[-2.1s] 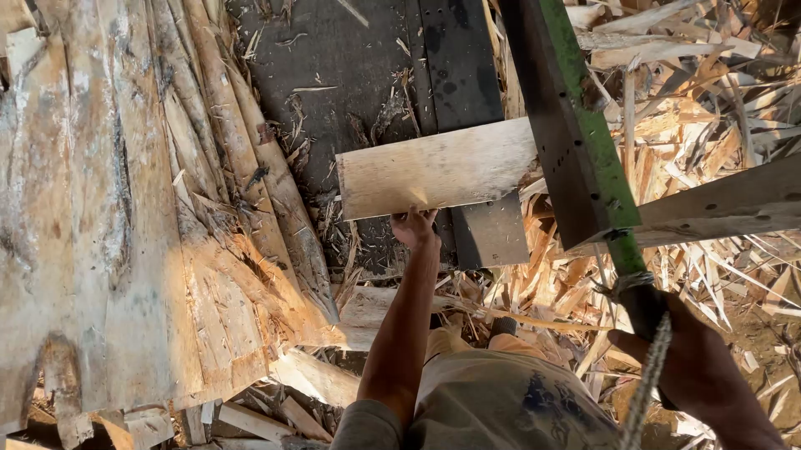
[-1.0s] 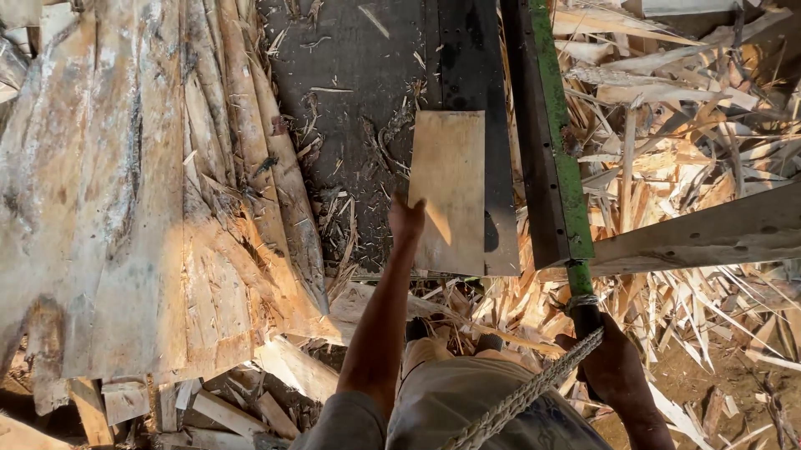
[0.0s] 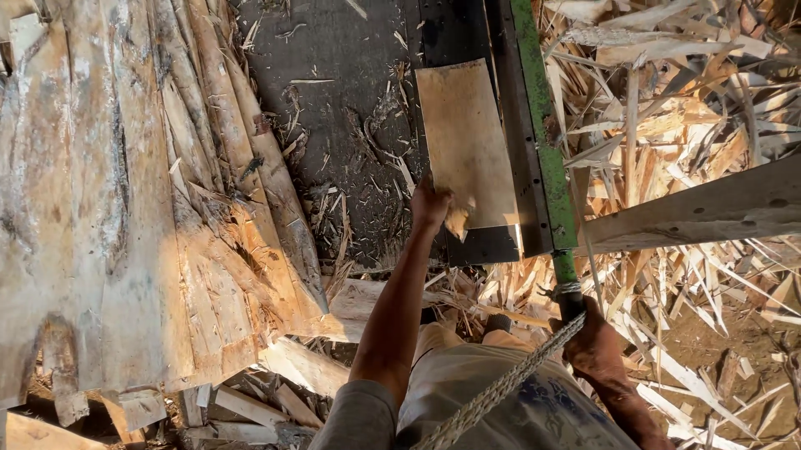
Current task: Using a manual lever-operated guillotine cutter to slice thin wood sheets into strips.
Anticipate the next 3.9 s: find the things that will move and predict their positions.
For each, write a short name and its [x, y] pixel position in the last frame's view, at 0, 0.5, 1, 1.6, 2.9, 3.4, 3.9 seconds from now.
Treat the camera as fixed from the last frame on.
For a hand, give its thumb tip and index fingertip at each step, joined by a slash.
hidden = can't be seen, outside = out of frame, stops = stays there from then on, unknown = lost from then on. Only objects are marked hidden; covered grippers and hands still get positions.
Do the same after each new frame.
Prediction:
small rectangular wood veneer sheet: [466, 146] [470, 138] [464, 146] [363, 207] hidden hidden hidden
green guillotine cutter lever: [538, 138] [548, 134] [522, 136] [527, 138] hidden hidden hidden
long pale knotted veneer sheet: [85, 200] [85, 200] [85, 200] [85, 200] [85, 200] [85, 200] outside
left hand: [451, 193]/[442, 173] [446, 185]/[439, 168] [440, 197]/[439, 171] [353, 264]/[340, 240] [361, 374]/[359, 358] [299, 370]/[297, 352] [130, 387]/[138, 379]
right hand: [551, 321]/[569, 304] [572, 323]/[594, 300] [535, 319]/[547, 307] [539, 330]/[555, 314] unknown

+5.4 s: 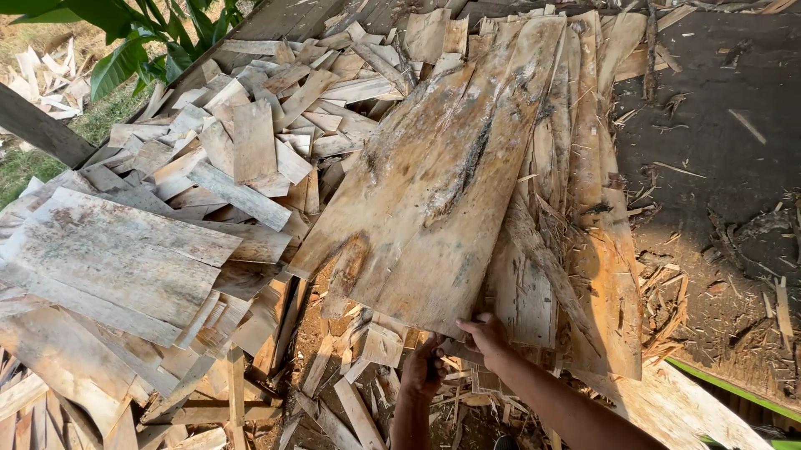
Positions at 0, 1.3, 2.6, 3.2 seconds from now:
long pale knotted veneer sheet: [432, 181] [460, 216] [446, 212] [452, 216]
wide orange-stained veneer sheet: hidden hidden [595, 265] [609, 248]
left hand: [431, 333]/[441, 339] [464, 357]/[458, 355] [526, 388]/[534, 342] [546, 391]/[525, 328]
right hand: [460, 323]/[475, 318] [517, 401]/[527, 349] [575, 402]/[567, 410] [550, 380]/[563, 353]

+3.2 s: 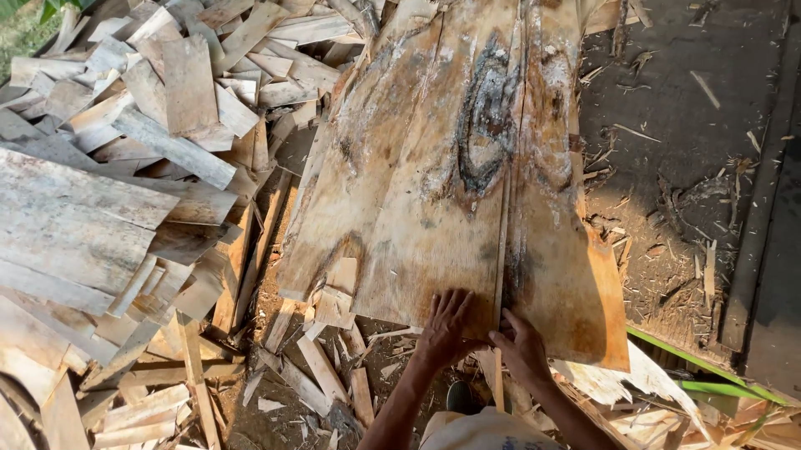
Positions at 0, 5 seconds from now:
wide orange-stained veneer sheet: [557, 212] [520, 195]
right hand: [492, 337]/[507, 312] [486, 265]/[513, 244]

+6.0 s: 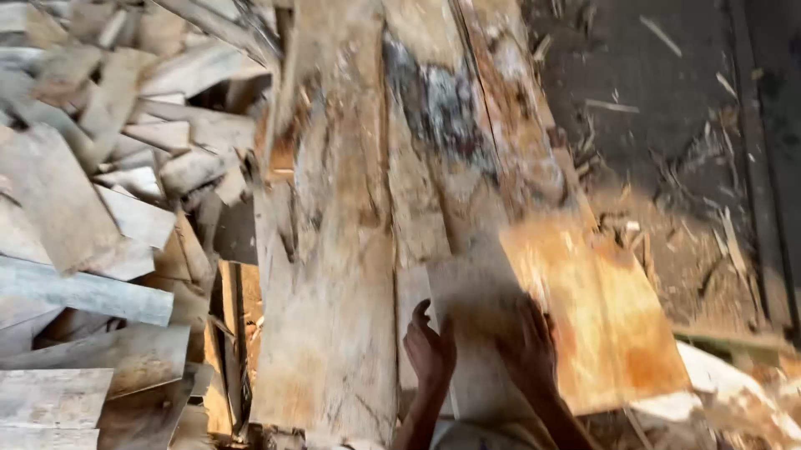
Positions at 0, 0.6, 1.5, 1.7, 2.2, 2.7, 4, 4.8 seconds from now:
wide orange-stained veneer sheet: [526, 238] [525, 237] [516, 246] [512, 251] [523, 246] [526, 243] [655, 223] [761, 232]
left hand: [461, 319]/[427, 297] [451, 321]/[417, 304] [458, 328]/[428, 308] [452, 327]/[429, 310] [443, 316]/[439, 307] [445, 327]/[438, 309] [650, 413]/[637, 342] [702, 434]/[654, 354]
right hand: [503, 445]/[531, 407] [526, 325]/[534, 309] [528, 324]/[539, 309] [551, 360]/[566, 327] [670, 411]/[683, 399] unknown

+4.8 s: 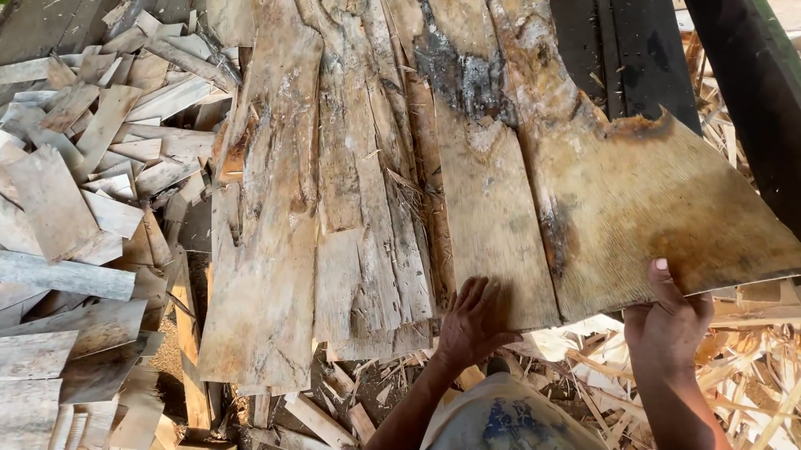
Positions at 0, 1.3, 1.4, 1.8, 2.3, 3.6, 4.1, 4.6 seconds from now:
wide orange-stained veneer sheet: [551, 169] [531, 190] [537, 196] [538, 205] [543, 206] [450, 236] [434, 220] [428, 227]
left hand: [523, 341]/[498, 282] [496, 323]/[465, 284] [496, 322]/[465, 284] [481, 303]/[463, 285] [451, 277]/[449, 270] [440, 258]/[413, 237] [441, 265]/[410, 241] [435, 263]/[405, 238]
right hand: [659, 261]/[680, 242] [543, 314]/[562, 295] [532, 315]/[552, 293] [521, 305]/[534, 311] [447, 329]/[457, 321] [450, 194]/[466, 166] [406, 110]/[429, 87] [449, 82]/[457, 87]

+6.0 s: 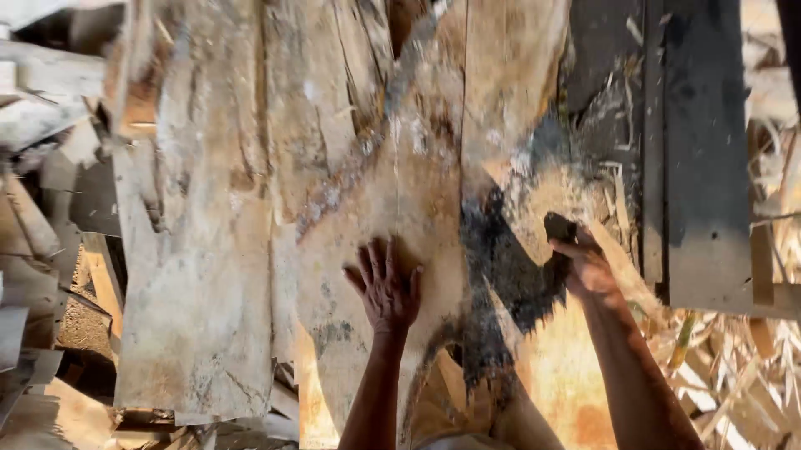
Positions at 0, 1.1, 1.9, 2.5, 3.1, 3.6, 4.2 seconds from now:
green guillotine cutter lever: [793, 63] [793, 63] [793, 63] [793, 63] [793, 63] outside outside
wide orange-stained veneer sheet: [394, 212] [391, 241] stops
tapered veneer piece with dark bark: [519, 188] [570, 249] [623, 251] [570, 245] [525, 238] [623, 170] [599, 157]
left hand: [417, 265]/[385, 235] [503, 230]/[503, 226] [628, 305]/[617, 287] [538, 286]/[527, 266] [489, 266]/[480, 246] [541, 209]/[535, 203] [509, 179]/[496, 174]
right hand: [576, 239]/[564, 227] [658, 332]/[654, 295] [701, 340]/[695, 319] [773, 303]/[744, 273] outside outside outside

